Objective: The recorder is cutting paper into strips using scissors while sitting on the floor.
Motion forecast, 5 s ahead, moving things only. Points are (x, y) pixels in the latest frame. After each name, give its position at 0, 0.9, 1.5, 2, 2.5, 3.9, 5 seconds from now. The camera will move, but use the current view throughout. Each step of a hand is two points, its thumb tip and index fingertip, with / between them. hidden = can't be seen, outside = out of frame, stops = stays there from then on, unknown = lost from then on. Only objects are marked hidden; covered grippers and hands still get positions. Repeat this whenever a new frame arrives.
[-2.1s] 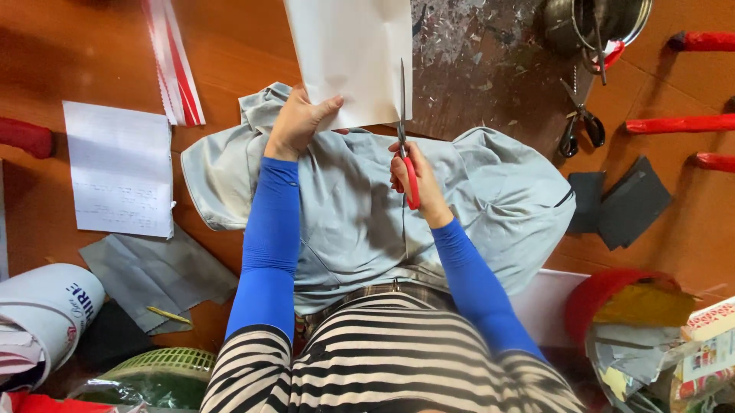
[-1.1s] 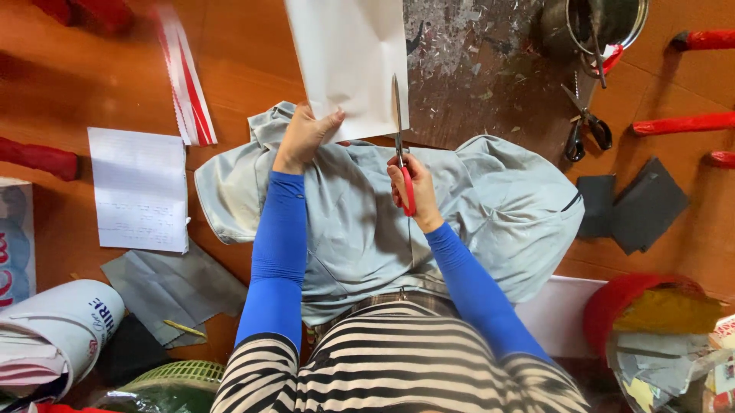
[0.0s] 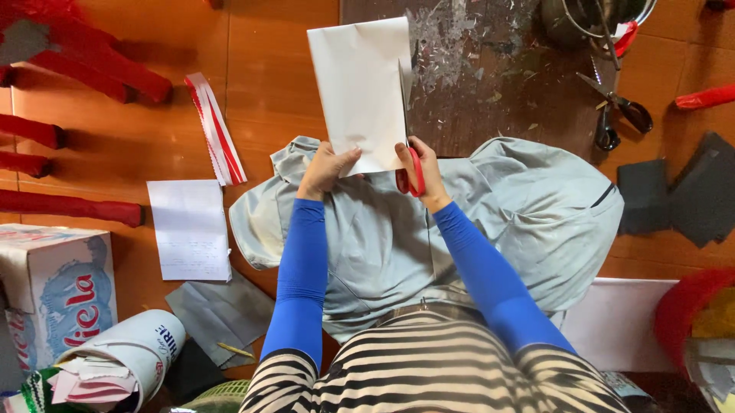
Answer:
folded white paper sheet: (361, 96) (363, 104) (301, 91) (325, 107) (327, 107) (365, 111) (366, 119)
red-handled scissors: (408, 138) (406, 104) (418, 169) (392, 176) (393, 176) (398, 152) (400, 123)
left hand: (360, 151)/(364, 147) (360, 154)/(365, 150) (328, 139)/(325, 128) (336, 147)/(339, 140) (337, 147)/(340, 140) (357, 162)/(362, 158) (363, 167)/(367, 164)
right hand: (398, 142)/(397, 149) (392, 104)/(396, 117) (409, 179)/(406, 177) (382, 189)/(383, 182) (382, 188)/(384, 184) (390, 156)/(384, 164) (388, 127)/(390, 135)

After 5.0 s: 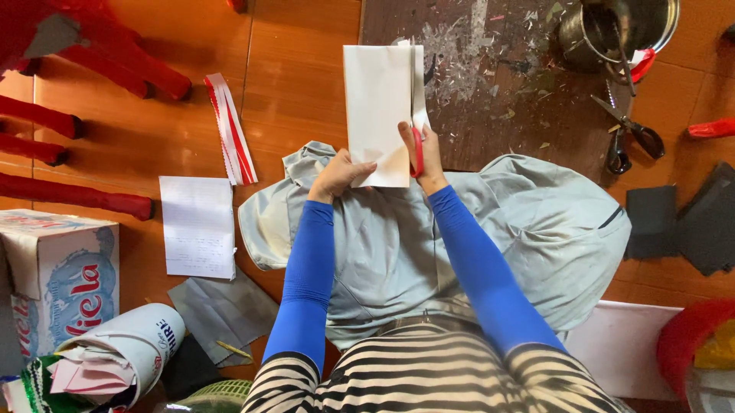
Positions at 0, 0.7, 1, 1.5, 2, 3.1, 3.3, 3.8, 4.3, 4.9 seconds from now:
folded white paper sheet: (379, 115) (365, 111) (323, 88) (336, 91) (353, 99) (361, 107) (369, 109) (377, 112) (379, 115) (379, 121)
red-handled scissors: (413, 119) (403, 117) (405, 154) (406, 194) (409, 186) (407, 188) (409, 179) (407, 174) (411, 162) (413, 142)
left hand: (375, 163)/(379, 160) (367, 157)/(371, 154) (345, 141)/(345, 133) (350, 143)/(351, 134) (363, 147)/(367, 140) (368, 151)/(373, 147) (373, 155)/(377, 153) (378, 166)/(380, 162) (382, 172)/(386, 168) (383, 177)/(386, 171)
right hand: (400, 123)/(402, 131) (391, 122)/(403, 113) (402, 157)/(426, 134) (400, 210)/(397, 201) (399, 201)/(398, 192) (397, 198)/(397, 201) (399, 190)/(394, 191) (400, 178)/(393, 178) (403, 163)/(401, 174) (401, 142)/(401, 154)

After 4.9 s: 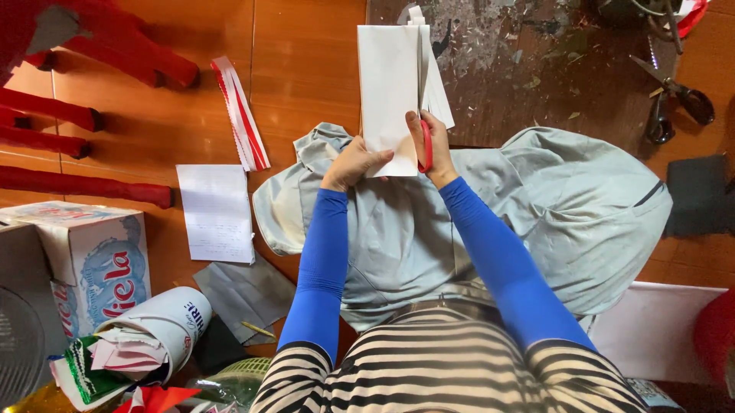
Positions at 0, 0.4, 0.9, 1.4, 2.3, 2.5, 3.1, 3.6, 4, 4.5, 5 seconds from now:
folded white paper sheet: (389, 100) (386, 99) (383, 103) (341, 73) outside outside outside stops
red-handled scissors: (420, 112) (419, 102) (417, 104) (495, 68) (526, 85) (526, 85) (526, 85) (518, 35) (514, 29) (513, 39) (551, 231)
folded white paper strip: hidden hidden (429, 71) (429, 71) (429, 71) (429, 71) (429, 71) (429, 71) (427, 43) (421, 69) (463, 153)
left hand: (391, 151)/(394, 146) (391, 149)/(394, 145) (387, 150)/(391, 146) (367, 122)/(371, 120) (464, 244)/(465, 246) (463, 251)/(464, 252) (416, 163)/(425, 158) (413, 58)/(413, 53) (427, 9)/(407, 6) (405, 53)/(395, 53) (439, 137)/(429, 124)
right hand: (407, 113)/(409, 127) (404, 100)/(411, 120) (400, 104)/(408, 121) (469, 99)/(482, 81) outside outside (502, 112)/(505, 105) (494, 94)/(509, 68) (493, 96)/(510, 66) (499, 87)/(512, 54) (507, 222)/(496, 192)

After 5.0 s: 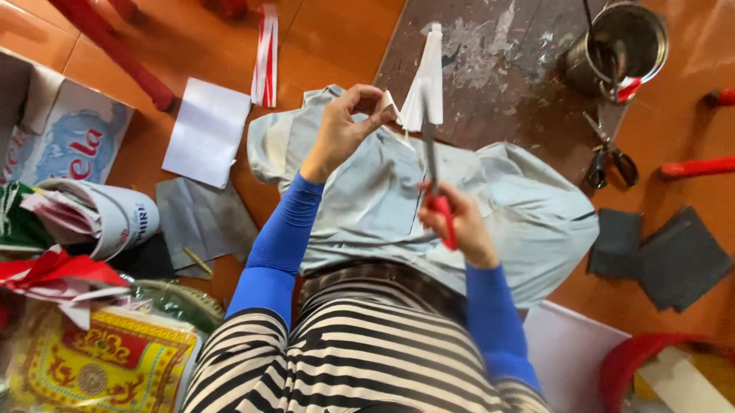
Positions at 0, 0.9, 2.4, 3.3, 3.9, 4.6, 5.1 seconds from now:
red-handled scissors: (435, 184) (401, 259) (438, 198) (374, 233) (369, 226) stops
folded white paper strip: (393, 112) (384, 171) (417, 202) (336, 120) (347, 134) (342, 148) (339, 149)
left hand: (387, 113)/(383, 99) (386, 184)/(382, 134) (410, 212)/(412, 216) (335, 108)/(351, 106) (343, 113)/(362, 117) (329, 107)/(348, 112) (327, 105)/(345, 111)
right hand: (424, 211)/(423, 184) (411, 260)/(389, 238) (421, 203)/(433, 178) (381, 235)/(379, 212) (375, 221)/(383, 210) stops

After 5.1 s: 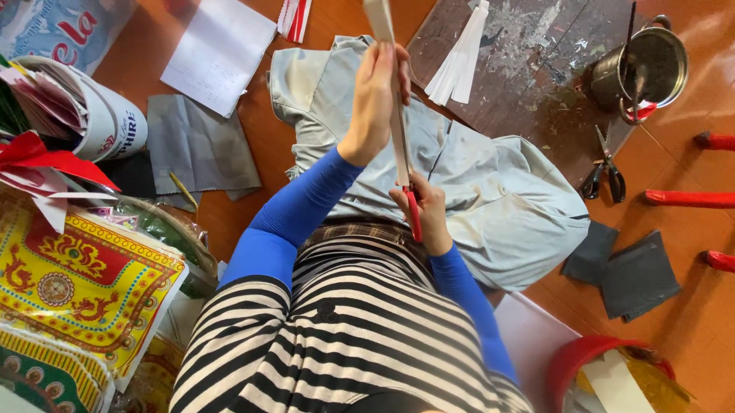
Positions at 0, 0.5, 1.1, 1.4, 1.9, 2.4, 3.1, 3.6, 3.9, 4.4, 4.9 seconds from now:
red-handled scissors: (409, 184) (410, 183) (413, 180) (414, 179) (419, 176) (422, 177) (441, 151) (410, 176) stops
folded white paper strip: (395, 98) (393, 112) (404, 124) (407, 131) (414, 150) (418, 149) (437, 104) (394, 54) (402, 76) stops
left hand: (389, 48)/(405, 61) (384, 44)/(400, 56) (399, 67)/(411, 72) (404, 80)/(401, 80) (414, 105)/(412, 105) (426, 126)/(423, 119) (412, 128)/(412, 145) (394, 23)/(408, 34) (399, 39)/(411, 53) stops
right hand: (392, 190)/(399, 183) (391, 190)/(398, 183) (394, 186)/(399, 182) (397, 188)/(404, 180) (401, 182)/(413, 182) (406, 177)/(414, 178) (430, 165)/(422, 152) (396, 187)/(396, 169) (393, 181)/(400, 168) (392, 181)/(405, 175) (393, 183)/(407, 176)

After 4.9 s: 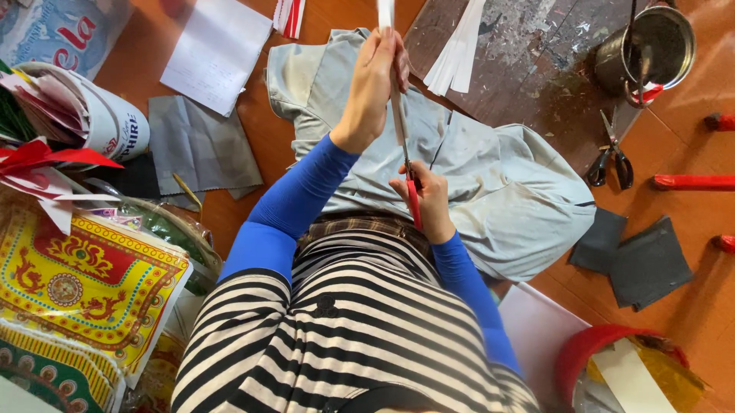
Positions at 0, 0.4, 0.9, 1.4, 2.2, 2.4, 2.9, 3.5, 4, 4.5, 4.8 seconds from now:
red-handled scissors: (410, 172) (410, 175) (411, 174) (417, 174) (419, 172) (420, 173) (423, 160) (463, 174) (533, 127) (492, 94) (466, 122)
folded white paper strip: (393, 76) (394, 83) (397, 92) (411, 109) (419, 136) (418, 136) (424, 151) (405, 85) (483, 132) outside outside
left hand: (387, 35)/(399, 54) (388, 34)/(399, 54) (390, 36)/(402, 55) (394, 51)/(411, 67) (411, 91)/(412, 91) (409, 87)/(410, 89) (420, 111)/(421, 112) (385, 56)/(387, 52) (477, 131)/(472, 131) outside outside
right hand: (390, 181)/(404, 173) (391, 179)/(404, 173) (392, 181)/(403, 169) (399, 175)/(406, 170) (401, 175)/(411, 167) (400, 176)/(410, 169) (405, 167)/(413, 158) (453, 186)/(466, 166) (495, 135)/(511, 123) (468, 102)/(473, 93) (450, 131)/(452, 127)

